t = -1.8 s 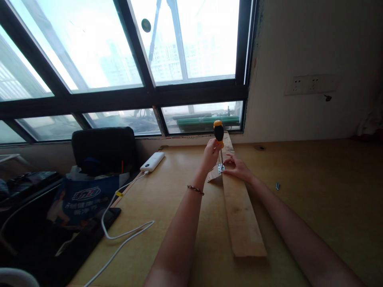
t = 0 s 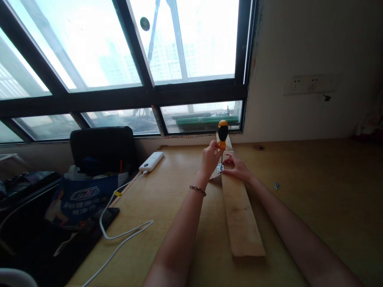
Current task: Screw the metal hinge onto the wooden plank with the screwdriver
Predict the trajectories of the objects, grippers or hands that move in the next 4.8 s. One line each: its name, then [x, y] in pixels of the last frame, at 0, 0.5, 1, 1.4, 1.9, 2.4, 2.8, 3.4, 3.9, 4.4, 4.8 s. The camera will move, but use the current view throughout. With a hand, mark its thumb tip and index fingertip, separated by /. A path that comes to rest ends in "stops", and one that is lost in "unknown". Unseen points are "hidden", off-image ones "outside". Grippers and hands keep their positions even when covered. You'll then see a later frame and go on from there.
black and yellow screwdriver: [223, 141] [223, 139] [224, 143] [222, 142] [223, 141] [222, 143] [223, 142] [214, 134] [203, 167] [192, 187] [191, 184]
left hand: [226, 149]/[220, 149] [222, 145]/[220, 137] [229, 150]/[227, 144] [225, 148]/[221, 145] [224, 148]/[223, 140] [229, 151]/[223, 143] [226, 148]/[224, 141] [218, 139]/[217, 134] [203, 161]/[204, 165] [196, 183]/[194, 184] [196, 185]/[194, 185]

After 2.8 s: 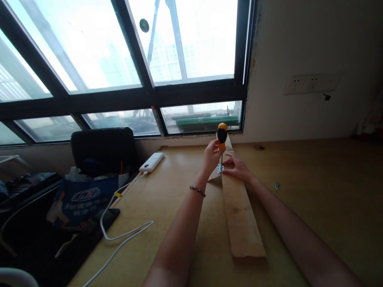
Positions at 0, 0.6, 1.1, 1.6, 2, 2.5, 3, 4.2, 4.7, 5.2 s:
black and yellow screwdriver: [222, 143] [213, 135] [202, 168] [193, 187] [193, 185] [193, 184] [187, 184] stops
small metal screw: [276, 185] [276, 185] [276, 185] [276, 185] [276, 185] hidden hidden [265, 181] [224, 165] [219, 167]
left hand: [226, 148]/[224, 142] [218, 139]/[216, 135] [203, 162]/[204, 165] [196, 184]/[194, 185] [196, 186]/[194, 185] [197, 186]/[192, 178] [219, 181]/[215, 162] [216, 177]/[211, 163] stops
right hand: [223, 172]/[224, 155] [223, 172]/[224, 155] [224, 172]/[224, 156] [223, 172]/[224, 157] [223, 172]/[224, 157] [256, 172]/[258, 166] [271, 185]/[272, 184] [266, 182]/[264, 182] [225, 165]/[225, 163] [219, 169]/[219, 168]

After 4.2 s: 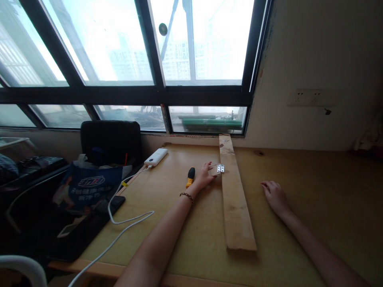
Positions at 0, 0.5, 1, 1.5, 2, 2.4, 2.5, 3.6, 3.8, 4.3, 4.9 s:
small metal screw: [262, 184] [226, 166] [221, 168] [220, 168] [221, 168] [223, 168] hidden hidden hidden hidden hidden
small metal screw: [271, 189] [271, 189] [271, 189] [271, 189] [271, 189] [271, 189] [271, 189] [271, 189] [271, 189] [247, 170] [223, 165]
right hand: [263, 186]/[261, 186] [226, 166]/[226, 164] [220, 170]/[220, 168] [220, 170]/[220, 169] [220, 170]/[219, 170] [223, 171]/[223, 167] [229, 170]/[229, 167] [264, 185]/[262, 185] [262, 182]/[257, 179] [249, 174]/[245, 170] [226, 167]/[226, 168]

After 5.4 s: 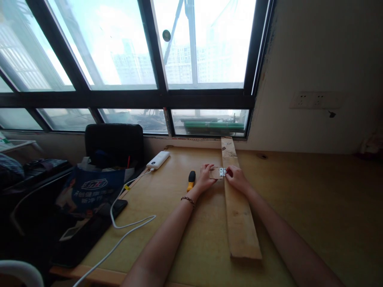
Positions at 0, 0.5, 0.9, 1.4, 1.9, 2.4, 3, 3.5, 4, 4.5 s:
black and yellow screwdriver: [191, 184] [191, 184] [191, 184] [191, 184] [186, 167] [202, 154] [208, 155] [211, 156] [214, 157] [215, 156]
left hand: [216, 179]/[215, 165] [217, 178]/[215, 165] [214, 182]/[212, 162] [193, 184]/[185, 183] [191, 164]/[190, 165] [208, 152]/[203, 151] [214, 154]/[208, 153] [216, 156]/[211, 153] [218, 160]/[218, 157] [219, 160]/[218, 156]
right hand: [227, 174]/[226, 174] [221, 180]/[221, 162] [220, 180]/[222, 164] stops

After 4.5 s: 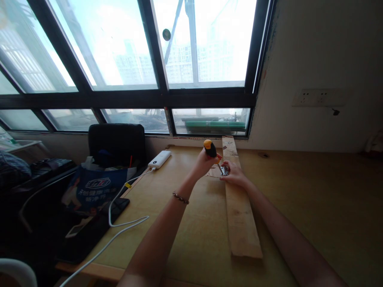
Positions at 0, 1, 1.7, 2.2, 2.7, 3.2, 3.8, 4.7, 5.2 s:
black and yellow screwdriver: [214, 155] [214, 157] [208, 156] [202, 158] hidden hidden [205, 155] [213, 160] [214, 161]
left hand: [219, 159]/[218, 156] [222, 160]/[217, 156] [219, 159]/[211, 149] [215, 162]/[212, 152] [203, 153]/[200, 142] [203, 153]/[200, 143] [215, 159]/[212, 150] [221, 163]/[219, 155] [222, 165]/[220, 156]
right hand: [221, 179]/[222, 164] [221, 179]/[222, 164] [222, 179]/[222, 164] [221, 179]/[222, 165] [221, 179]/[222, 164] [220, 179]/[221, 165] [228, 175]/[229, 161] stops

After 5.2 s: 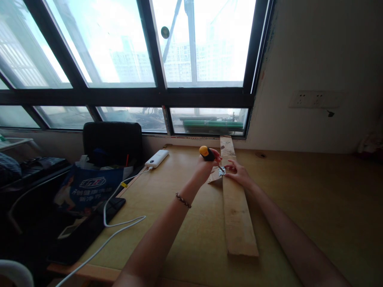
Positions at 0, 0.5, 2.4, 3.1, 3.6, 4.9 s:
black and yellow screwdriver: [212, 159] [210, 158] hidden [224, 152] hidden [226, 150]

